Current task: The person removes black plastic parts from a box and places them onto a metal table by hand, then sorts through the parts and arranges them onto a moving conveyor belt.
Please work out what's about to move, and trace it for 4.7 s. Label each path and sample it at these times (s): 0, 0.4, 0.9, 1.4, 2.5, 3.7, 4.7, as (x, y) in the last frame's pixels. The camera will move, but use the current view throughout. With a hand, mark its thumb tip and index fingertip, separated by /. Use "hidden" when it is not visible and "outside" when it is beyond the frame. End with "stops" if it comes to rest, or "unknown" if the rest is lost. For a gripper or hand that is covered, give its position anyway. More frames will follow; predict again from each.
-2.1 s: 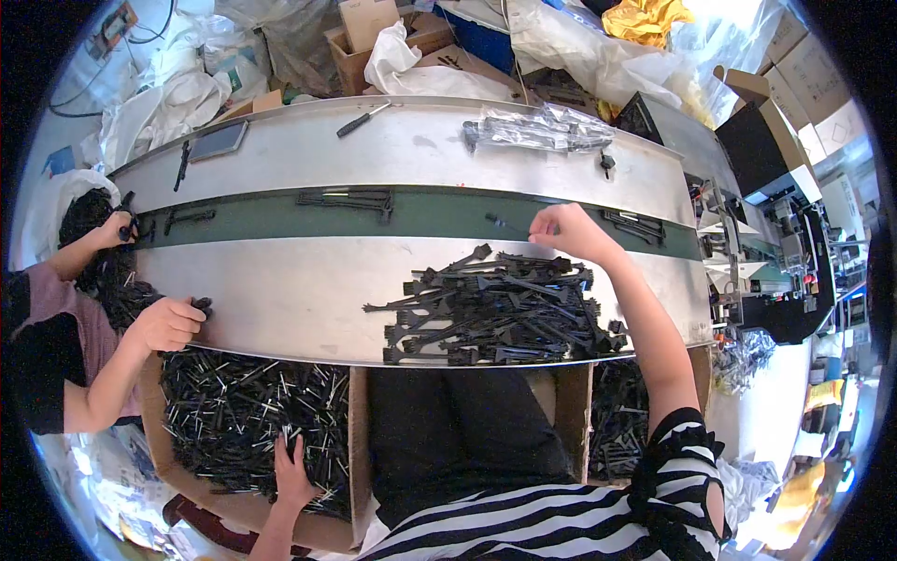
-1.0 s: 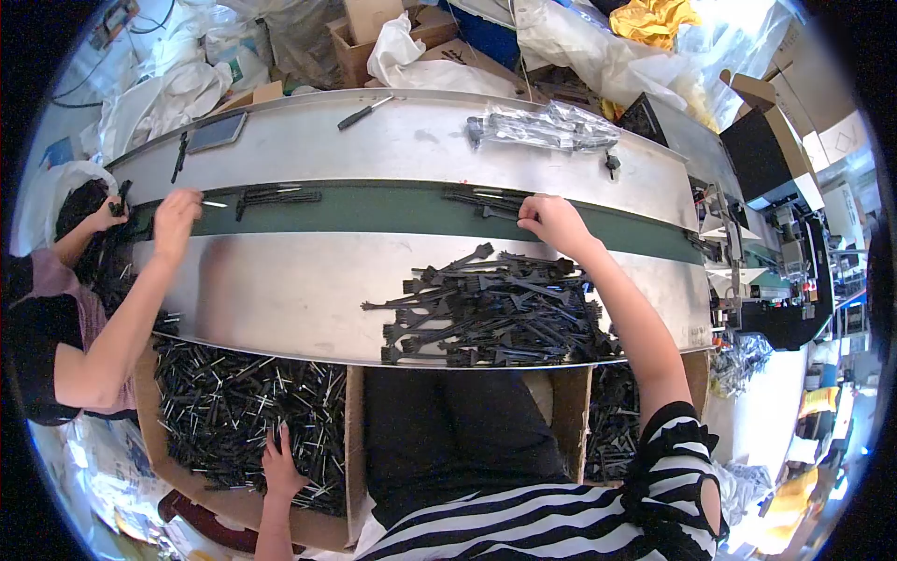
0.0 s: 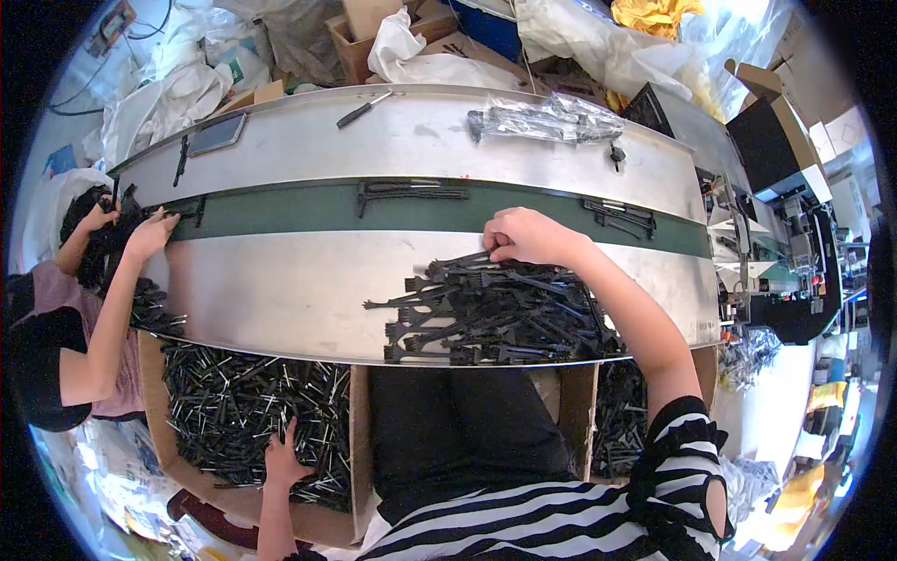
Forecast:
black plastic brush: (465, 258) (475, 245) (576, 236) (623, 250) (601, 242) (564, 216) (666, 236)
bunch of black-handled screwdrivers: hidden hidden hidden hidden (288, 431) (282, 436) (200, 310)
left hand: (311, 472)/(289, 418) (313, 473)/(290, 420) (312, 473)/(294, 421) (309, 472)/(293, 420) (312, 471)/(296, 424) (308, 472)/(295, 430) (209, 339)/(210, 288)
right hand: (495, 261)/(497, 249) (499, 248)/(503, 239) (559, 220)/(569, 203) (625, 236)/(628, 219) (607, 253)/(605, 240) (555, 225)/(556, 212) (538, 263)/(529, 248)

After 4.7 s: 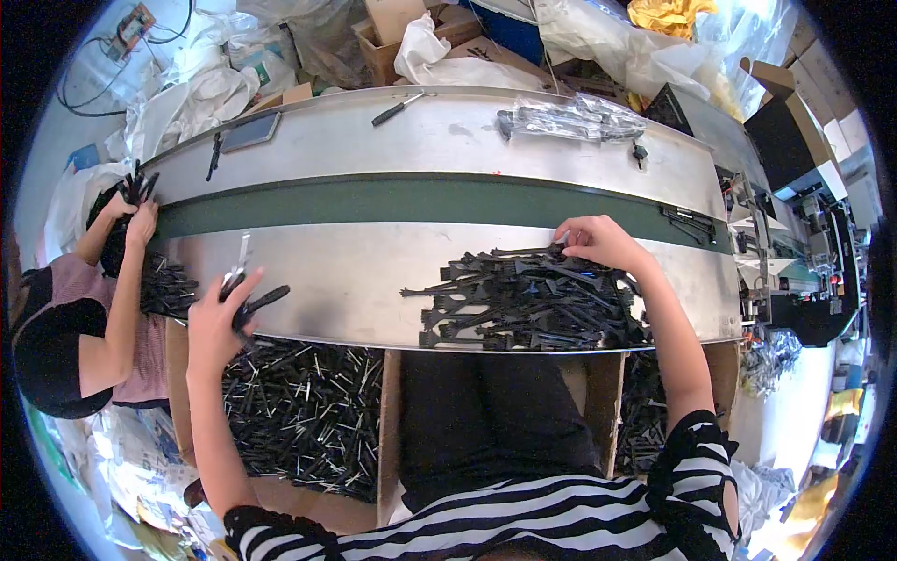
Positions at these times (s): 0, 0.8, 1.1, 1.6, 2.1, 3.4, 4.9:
black plastic brush: (558, 250) (554, 246) (582, 238) (582, 231) (592, 231) (571, 230) (571, 218)
bunch of black-handled screwdrivers: (238, 292) (232, 304) (217, 308) (216, 299) (216, 299) (216, 299) hidden
black-handled screwdriver: (266, 299) (313, 300) (313, 300) (322, 306) (270, 329) stops
left hand: (246, 322)/(251, 271) (224, 320)/(232, 295) (197, 323)/(203, 291) (317, 322)/(318, 302) (289, 386)/(281, 368) (300, 393)/(287, 338) (296, 383)/(291, 340)
right hand: (567, 254)/(559, 239) (574, 246)/(571, 236) (586, 226)/(582, 219) (602, 211)/(596, 204) (637, 211)/(634, 202) (613, 214)/(611, 208) (538, 250)/(534, 240)

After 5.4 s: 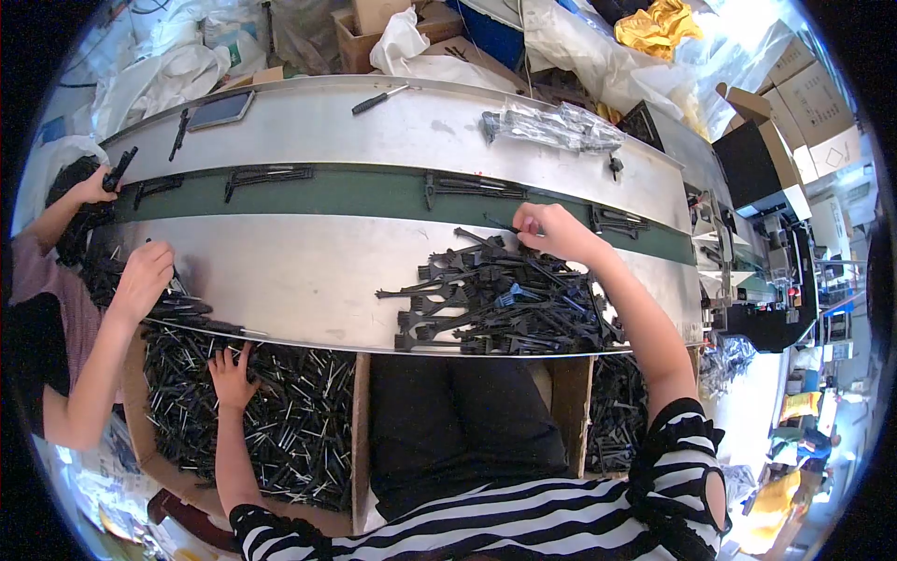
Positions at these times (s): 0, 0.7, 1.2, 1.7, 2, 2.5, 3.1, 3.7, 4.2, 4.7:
black plastic brush: (510, 227) (561, 218) hidden hidden hidden hidden hidden hidden hidden hidden
black plastic brush: (475, 237) (475, 240) (507, 229) (498, 204) (515, 205) (580, 220) (580, 220) hidden hidden hidden
black plastic brush: hidden hidden hidden hidden hidden (566, 255) (571, 242) (564, 213) (613, 236) hidden
black plastic brush: hidden hidden hidden hidden hidden hidden hidden hidden (594, 276) (583, 223)
bunch of black-handled screwdrivers: hidden hidden hidden hidden hidden hidden hidden (235, 361) (205, 393) (209, 306)
left hand: (257, 384)/(244, 341) (254, 380)/(242, 338) (254, 381)/(245, 338) (252, 379)/(242, 340) (251, 378)/(242, 339) (251, 380)/(245, 339) (254, 376)/(245, 342) (250, 385)/(246, 354) (215, 402)/(206, 377) (193, 309)/(197, 287)
right hand: (525, 238)/(522, 228) (485, 249)/(492, 241) (503, 217)/(501, 217) (503, 211)/(508, 202) (520, 209)/(530, 196) (577, 268)/(573, 255) (586, 250)/(587, 240) (568, 219)/(567, 201) (611, 299)/(611, 285) (596, 231)/(594, 223)

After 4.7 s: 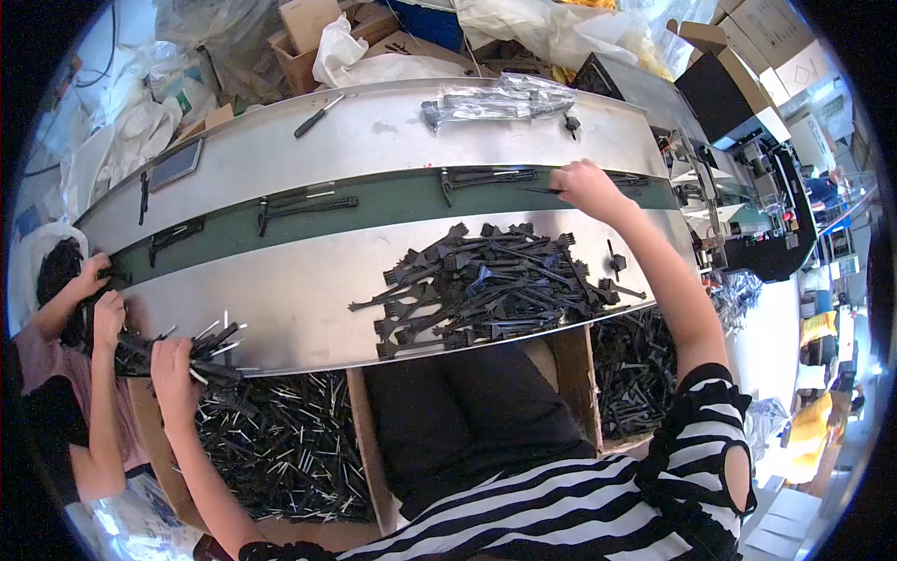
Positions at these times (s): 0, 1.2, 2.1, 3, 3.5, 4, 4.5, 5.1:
black plastic brush: (547, 191) (610, 188) hidden hidden hidden hidden hidden hidden
black plastic brush: hidden (534, 224) (517, 217) (524, 190) (575, 192) (575, 192) hidden hidden
black plastic brush: hidden hidden hidden hidden (494, 226) (491, 186) (543, 185) (543, 185)
black plastic brush: hidden hidden hidden hidden hidden hidden (464, 218) (483, 191)
left hand: (187, 361)/(184, 340) (186, 375)/(178, 341) (346, 445)/(299, 408) (347, 441)/(297, 403) (346, 438)/(301, 407) (345, 434)/(299, 406) (345, 437)/(307, 406) (346, 435)/(310, 408)
right hand: (562, 196)/(558, 188) (556, 224)/(544, 209) (541, 227)/(521, 222) (539, 197)/(538, 187) (502, 237)/(498, 222) (514, 193)/(513, 185) (472, 227)/(445, 212) (498, 197)/(493, 183)

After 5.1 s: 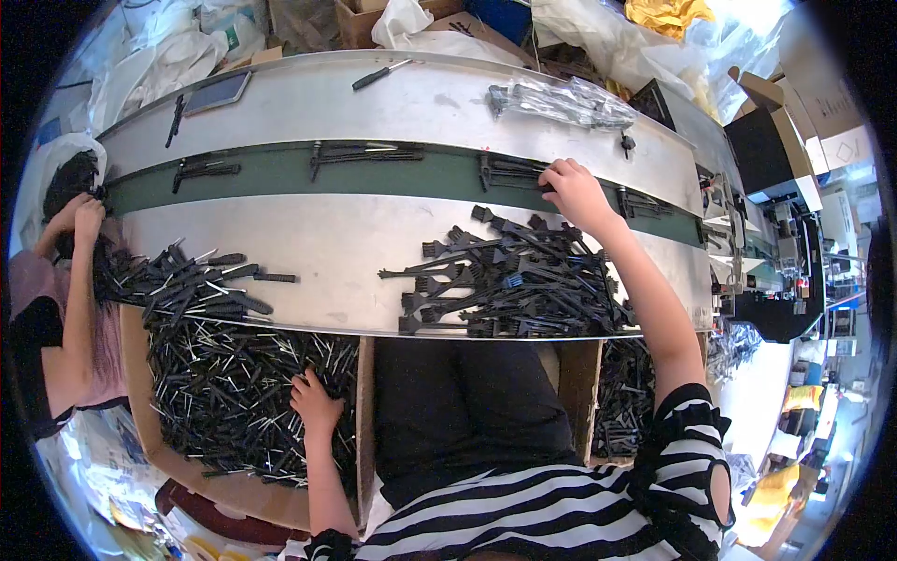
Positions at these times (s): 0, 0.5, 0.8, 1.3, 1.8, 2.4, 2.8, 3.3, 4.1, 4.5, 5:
black plastic brush: (535, 187) (581, 192) hidden hidden hidden hidden hidden hidden hidden hidden hidden
black plastic brush: hidden (549, 228) (540, 229) (573, 229) (590, 188) (646, 215) (646, 215) hidden hidden hidden hidden
black plastic brush: hidden hidden hidden hidden (577, 233) (575, 230) (595, 192) (600, 198) hidden hidden hidden
left hand: (338, 403)/(307, 369) (320, 360)/(279, 348) (339, 354)/(283, 353) (316, 343)/(283, 324) (335, 338)/(302, 313) (337, 347)/(321, 307) (343, 334)/(318, 306) (328, 327)/(311, 309) (338, 344)/(313, 321) (345, 371)/(319, 321) (349, 366)/(316, 318)
right hand: (548, 196)/(546, 182) (555, 242)/(551, 226) (557, 240)/(554, 229) (575, 227)/(568, 213) (606, 195)/(604, 185) (583, 245)/(584, 227) (599, 200)/(604, 168) (588, 208)/(590, 180) (620, 217)/(621, 204) stops

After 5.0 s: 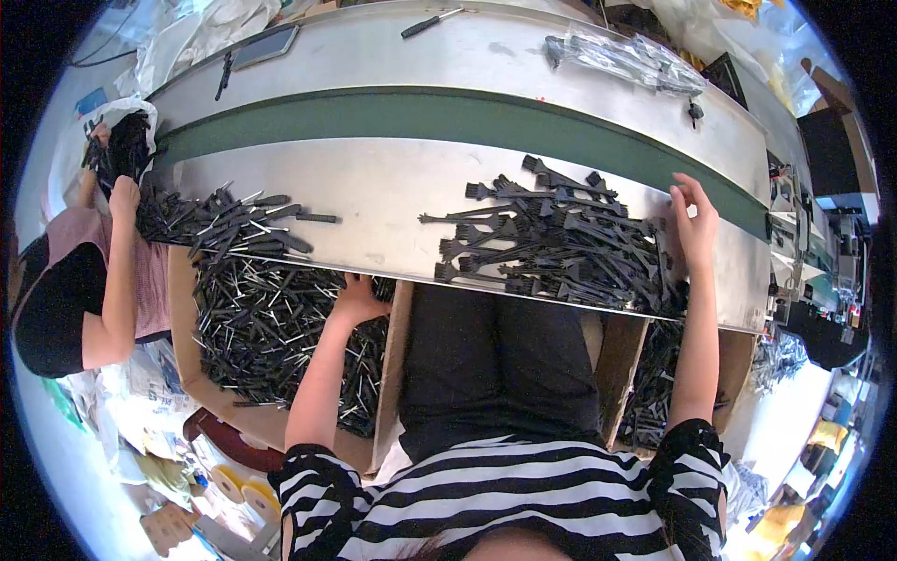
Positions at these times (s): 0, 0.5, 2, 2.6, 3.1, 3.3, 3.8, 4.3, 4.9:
left hand: (389, 310)/(362, 260) (390, 303)/(370, 266) (385, 302)/(374, 265) (387, 292)/(367, 267) (379, 296)/(361, 276) (382, 291)/(364, 272) (369, 290)/(362, 277) (367, 285)/(361, 276) (366, 284)/(355, 278)
right hand: (675, 190)/(677, 176) (673, 190)/(675, 176) (674, 194)/(675, 180) (672, 194)/(674, 180) (680, 195)/(681, 181) (676, 195)/(676, 182) (604, 198)/(602, 188) (600, 194)/(603, 187) (632, 168)/(636, 164)

